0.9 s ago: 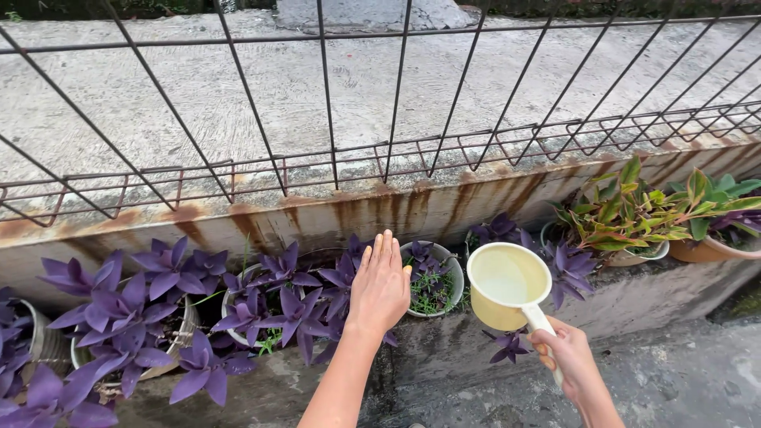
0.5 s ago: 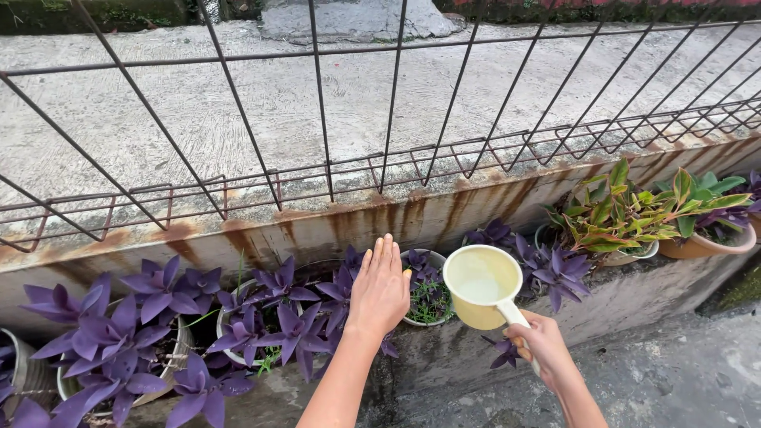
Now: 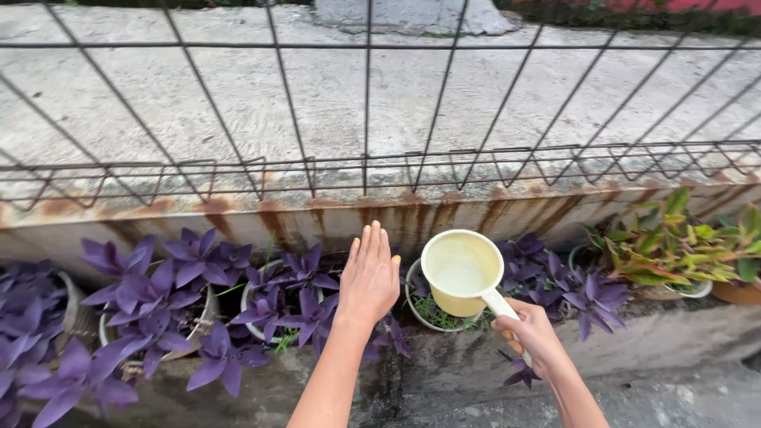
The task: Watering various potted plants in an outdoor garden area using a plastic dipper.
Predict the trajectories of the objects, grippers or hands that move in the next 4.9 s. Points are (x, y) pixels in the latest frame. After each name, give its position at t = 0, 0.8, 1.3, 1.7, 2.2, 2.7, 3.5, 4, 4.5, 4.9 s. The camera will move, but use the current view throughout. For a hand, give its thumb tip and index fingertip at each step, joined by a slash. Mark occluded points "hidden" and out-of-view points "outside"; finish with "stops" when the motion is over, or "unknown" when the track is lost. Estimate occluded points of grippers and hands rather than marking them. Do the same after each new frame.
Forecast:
pale yellow plastic dipper: (463, 276) (379, 255) (388, 250) (438, 252) (520, 302) (516, 325) (531, 314) (521, 285) (500, 277) (492, 282)
left hand: (396, 258)/(380, 230) (316, 262)/(291, 237) (316, 262)/(291, 237) (366, 255)/(347, 228) (436, 266)/(421, 235) (456, 269)/(441, 238) (455, 266)/(440, 234) (448, 264)/(432, 234) (442, 262)/(425, 233) (450, 261)/(434, 232)
right hand: (497, 326)/(488, 305) (407, 279)/(403, 274) (420, 274)/(414, 267) (473, 291)/(465, 278) (550, 347)/(542, 334) (541, 366)/(535, 358) (548, 350)/(547, 345) (534, 318)/(536, 311) (518, 312)/(520, 301) (511, 318)/(515, 304)

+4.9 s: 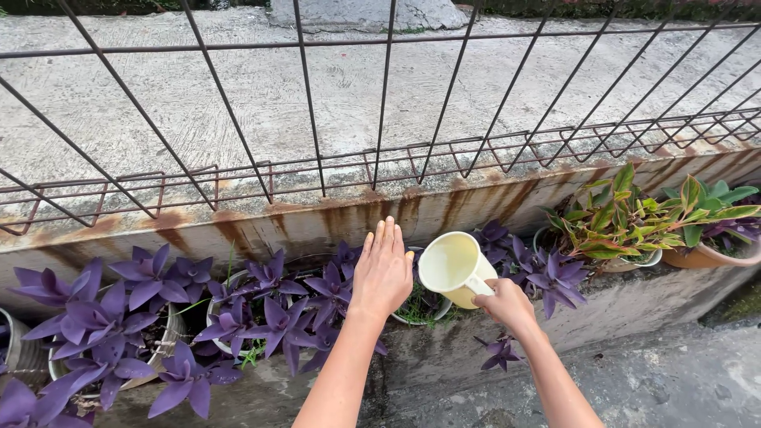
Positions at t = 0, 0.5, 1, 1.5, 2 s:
pale yellow plastic dipper: (457, 270) (470, 285) (492, 283) (478, 278) (502, 288)
left hand: (410, 253)/(393, 225) (421, 252)/(404, 224) (457, 258)/(441, 227) (454, 257)/(440, 226) (442, 258)/(428, 228)
right hand: (476, 303)/(480, 289) (494, 321)/(493, 312) (509, 319)/(510, 311) (491, 316)/(496, 303) (527, 323)/(525, 317)

